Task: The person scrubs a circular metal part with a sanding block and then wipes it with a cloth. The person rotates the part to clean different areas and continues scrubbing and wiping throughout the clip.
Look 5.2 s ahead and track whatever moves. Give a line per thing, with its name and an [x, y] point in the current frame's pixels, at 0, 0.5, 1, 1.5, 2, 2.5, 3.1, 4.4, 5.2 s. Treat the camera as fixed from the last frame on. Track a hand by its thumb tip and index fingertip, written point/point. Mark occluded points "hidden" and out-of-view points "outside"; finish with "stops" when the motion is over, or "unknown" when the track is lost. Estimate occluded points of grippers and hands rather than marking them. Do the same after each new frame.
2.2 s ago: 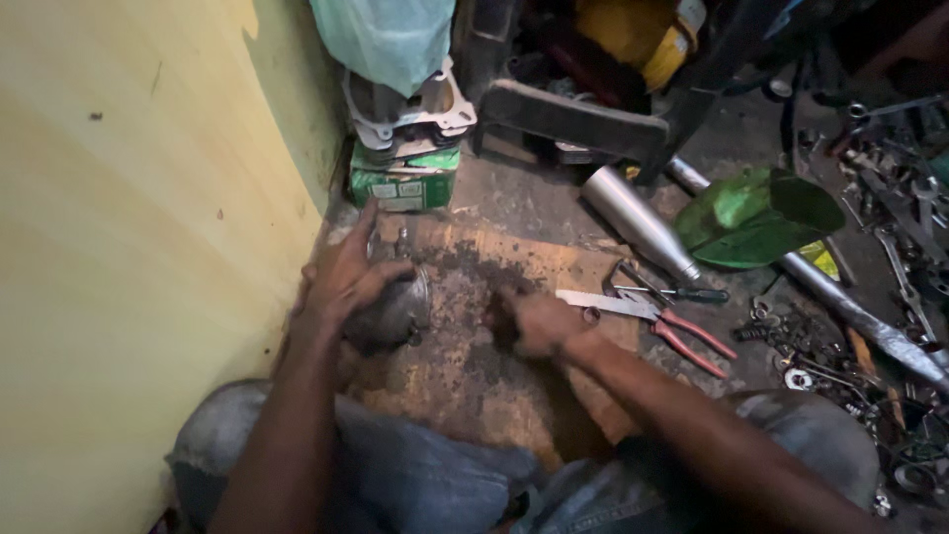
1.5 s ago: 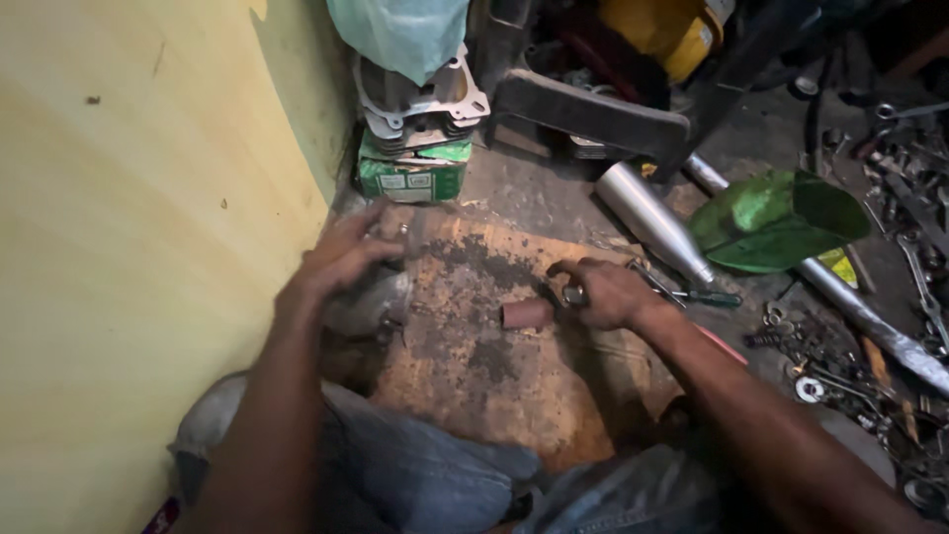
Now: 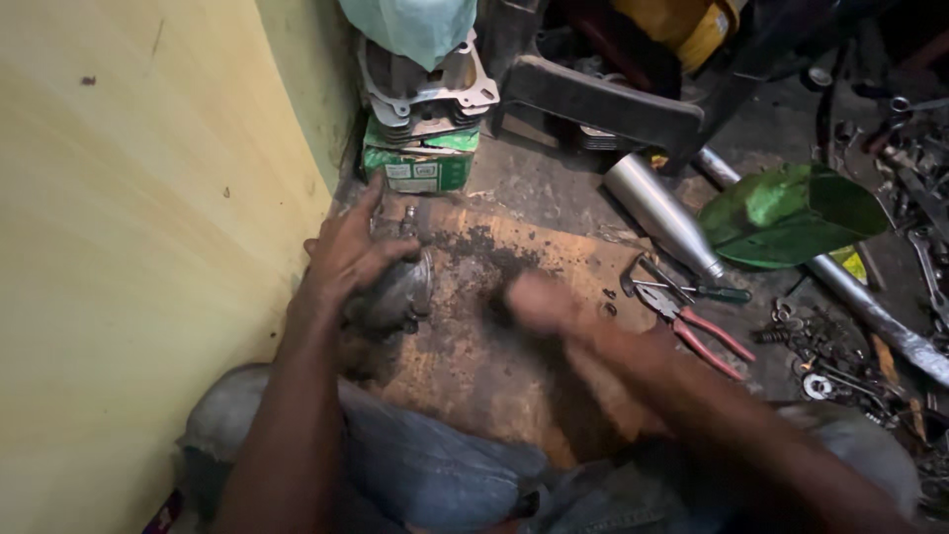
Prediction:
round domed metal cover: [393, 291] [396, 289] [401, 289] [407, 283] [415, 288] [417, 284] [435, 289] [456, 297] [493, 280]
flat steel scraper blade: hidden [476, 310] [488, 282] [479, 272] [469, 260] [458, 248] hidden [555, 354] [555, 354]
folded piece of sandpaper: [652, 337] [652, 337] [652, 337] [652, 337] [652, 337] [652, 337] [652, 337] [637, 349] [543, 256]
left hand: [417, 253]/[373, 175] [423, 252]/[378, 170] [427, 248]/[383, 163] [437, 244]/[395, 159] [450, 256]/[411, 171] [446, 247]/[399, 165] [477, 261]/[435, 174] [456, 240]/[446, 255] [444, 216]/[469, 220]
right hand: [532, 299]/[530, 301] [524, 314]/[525, 311] [520, 296]/[521, 298] [491, 274]/[476, 269] [501, 290]/[497, 290] [469, 247]/[467, 237] [550, 248]/[554, 252] [612, 313]/[627, 301] [548, 243]/[547, 238]

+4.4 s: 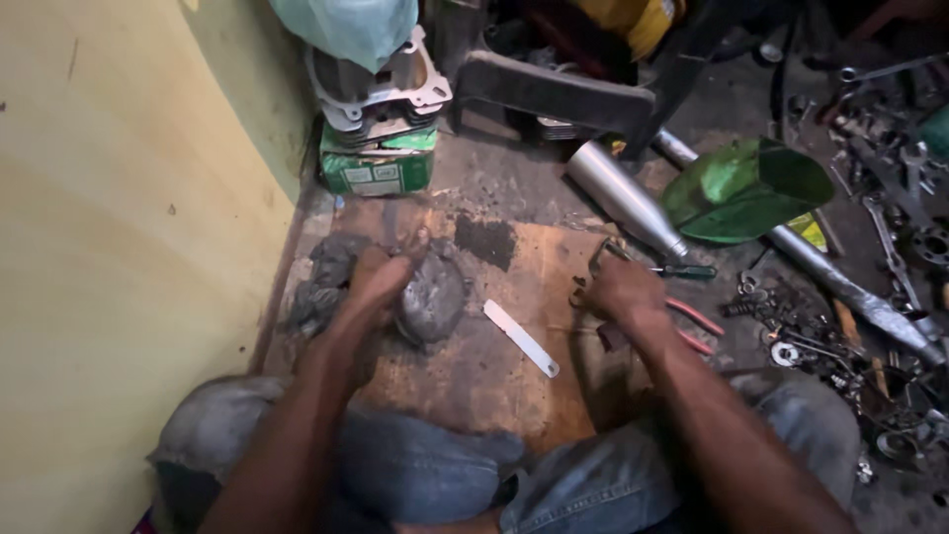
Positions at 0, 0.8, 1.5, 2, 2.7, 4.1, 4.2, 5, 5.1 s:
round domed metal cover: [430, 295] [462, 275] [443, 281] [423, 274] [412, 262] [433, 275] [414, 255] [422, 266] [411, 262]
folded piece of sandpaper: [611, 334] [508, 249] [486, 256] [471, 259] [446, 263] [439, 277] [439, 278] hidden hidden
left hand: [425, 239]/[418, 255] [409, 216]/[435, 219] [359, 238]/[427, 220] [372, 235]/[416, 222] [364, 241]/[406, 211] [380, 236]/[414, 210] [362, 244]/[392, 208] [372, 239]/[404, 207] [362, 244]/[397, 217]
right hand: [584, 300]/[599, 288] [510, 236]/[510, 231] [491, 261]/[508, 236] [440, 299]/[449, 238] [424, 369]/[448, 251] [434, 317]/[467, 229] [416, 380]/[440, 264] [432, 312]/[469, 236] [421, 343]/[457, 251]

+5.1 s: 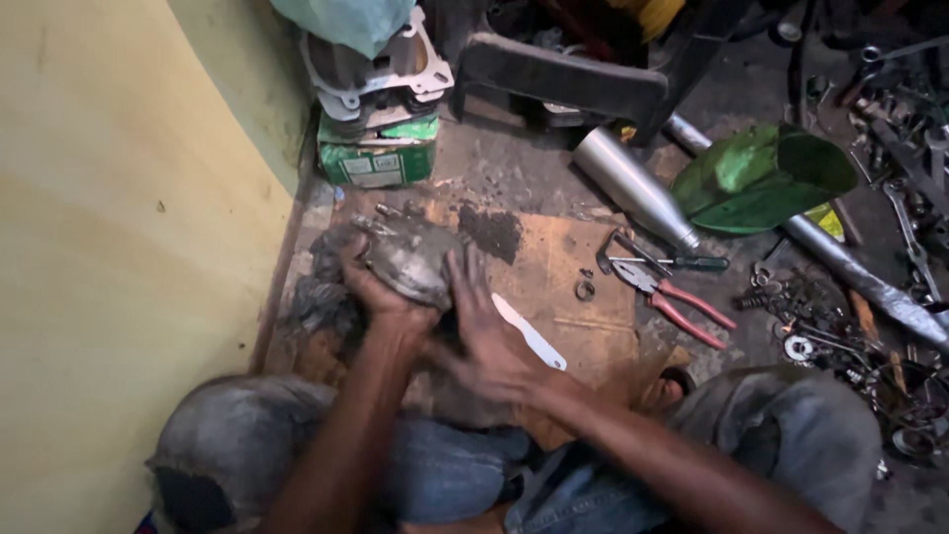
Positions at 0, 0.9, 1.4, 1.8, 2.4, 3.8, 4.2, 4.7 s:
round domed metal cover: [411, 261] [432, 274] [431, 276] [418, 274] [431, 276] [415, 261] [440, 269] [449, 276]
folded piece of sandpaper: hidden hidden [471, 247] hidden hidden [449, 254] [468, 265] [487, 276]
left hand: [361, 242]/[396, 214] [370, 243]/[405, 217] [369, 242]/[414, 224] [369, 242]/[418, 212] [373, 240]/[421, 221] [355, 223]/[397, 201] [400, 233]/[431, 219] [384, 234]/[422, 218]
right hand: [421, 346]/[458, 250] [441, 327]/[460, 245] [442, 379]/[449, 256] [446, 359]/[457, 246] [459, 332]/[479, 233] [462, 331]/[444, 268] [491, 291]/[472, 248] [487, 280]/[474, 239]

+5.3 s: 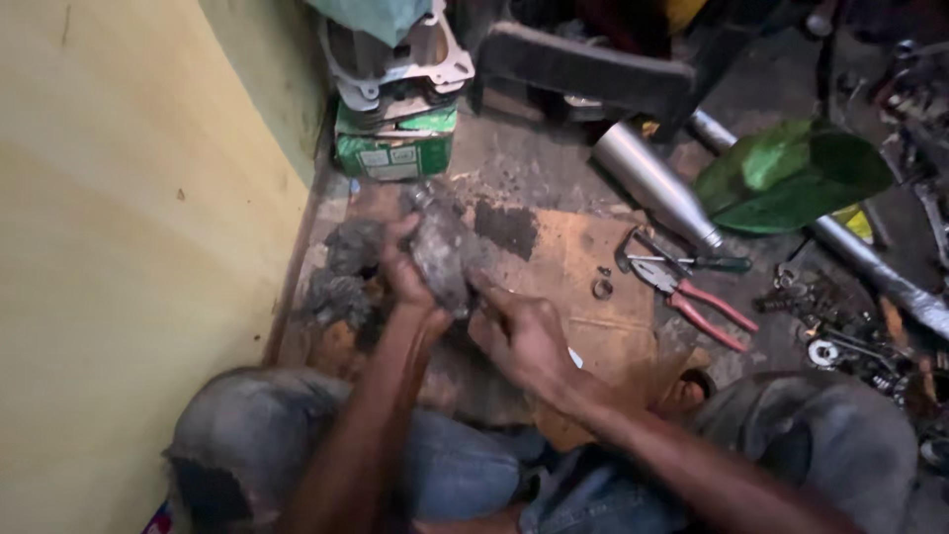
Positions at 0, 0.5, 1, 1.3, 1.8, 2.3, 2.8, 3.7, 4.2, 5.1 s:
round domed metal cover: [443, 257] [454, 264] [456, 267] [461, 263] [455, 271] [450, 268] [448, 268] [442, 262] [468, 270] [476, 280]
folded piece of sandpaper: hidden hidden hidden hidden hidden hidden [452, 300] [466, 258] [479, 307] [498, 288]
left hand: [410, 215]/[439, 199] [406, 229]/[450, 216] [388, 240]/[440, 217] [422, 228]/[459, 217] [410, 224]/[456, 216] [431, 215]/[464, 227] [432, 215]/[450, 223] [403, 221]/[433, 218] [453, 212]/[469, 235] [465, 220]/[487, 237]
right hand: [485, 325]/[478, 276] [503, 277]/[478, 289] [510, 301]/[504, 255] [515, 287]/[498, 262] [515, 285]/[486, 257] [480, 329]/[458, 276] [465, 348]/[439, 309] [482, 314]/[470, 268] [474, 279]/[500, 266] [491, 260]/[511, 254]

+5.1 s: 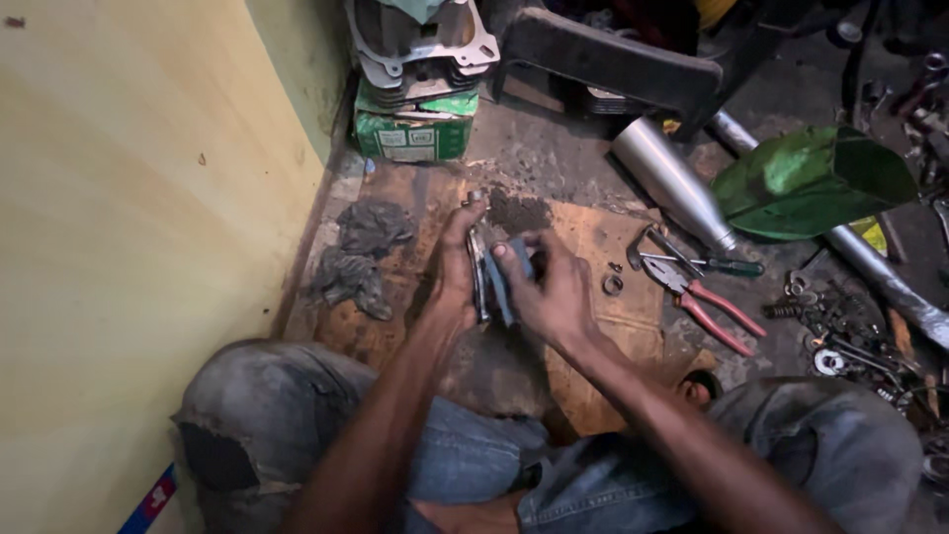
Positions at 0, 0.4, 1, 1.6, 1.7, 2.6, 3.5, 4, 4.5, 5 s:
round domed metal cover: [485, 267] [484, 263] [488, 278] [495, 280] [483, 262] [463, 256] [458, 256] [472, 269] [475, 260] [480, 258]
folded piece of sandpaper: [507, 276] [497, 276] [506, 297] [497, 273] [488, 315] [483, 268] [472, 279] [486, 282] hidden hidden
left hand: [476, 206]/[497, 223] [470, 204]/[482, 230] [485, 212]/[501, 230] [485, 221]/[500, 237] [474, 212]/[494, 227] [441, 198]/[469, 208] [434, 208]/[469, 221] [457, 208]/[491, 226] [453, 221]/[483, 226] [440, 212]/[469, 212]
right hand: [502, 247]/[522, 242] [492, 252]/[511, 259] [492, 279]/[513, 246] [504, 239]/[506, 241] [489, 264]/[493, 264] [460, 313]/[468, 254] [442, 365]/[458, 251] [448, 329]/[484, 216] [446, 283]/[499, 215] [456, 280]/[508, 225]

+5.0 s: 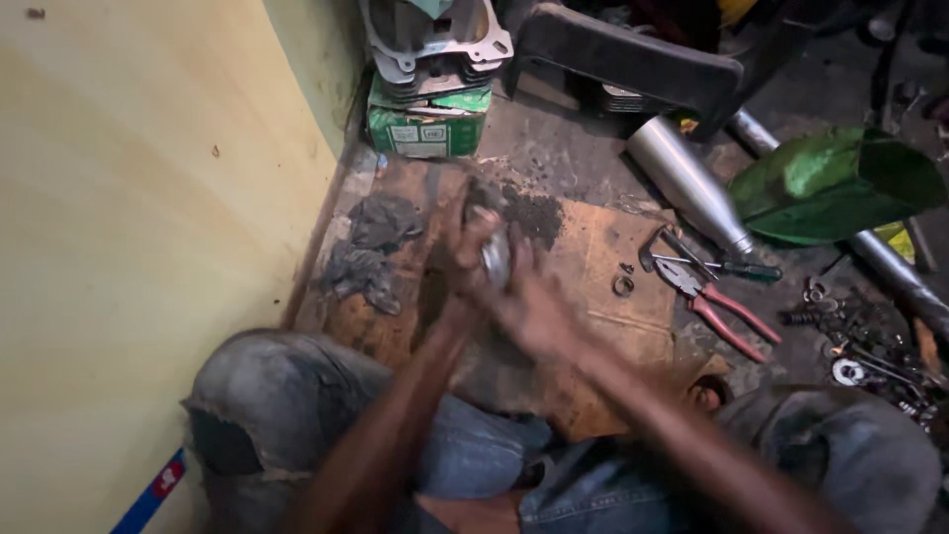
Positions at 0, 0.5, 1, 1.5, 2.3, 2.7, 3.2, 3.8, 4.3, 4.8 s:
round domed metal cover: [492, 255] [484, 247] [481, 259] [472, 252] [478, 251] [495, 259] [493, 260] [490, 254] [488, 254] [481, 256]
folded piece of sandpaper: hidden hidden [505, 266] [486, 275] [484, 276] [513, 254] [512, 256] [512, 258] [515, 256] [508, 268]
left hand: [454, 208]/[483, 209] [453, 206]/[479, 207] [449, 205]/[476, 203] [444, 203]/[476, 193] [455, 219]/[509, 209] [482, 240]/[528, 218] [482, 233]/[533, 214] [458, 226]/[509, 206] [447, 224]/[500, 213] [442, 215]/[498, 205]
right hand: [468, 276]/[521, 223] [449, 332]/[493, 217] [441, 323]/[500, 222] [448, 352]/[502, 233] [441, 339]/[513, 222] [466, 286]/[540, 206] [466, 286]/[528, 188] [462, 284]/[523, 183] [473, 286]/[521, 187] [468, 299]/[510, 208]

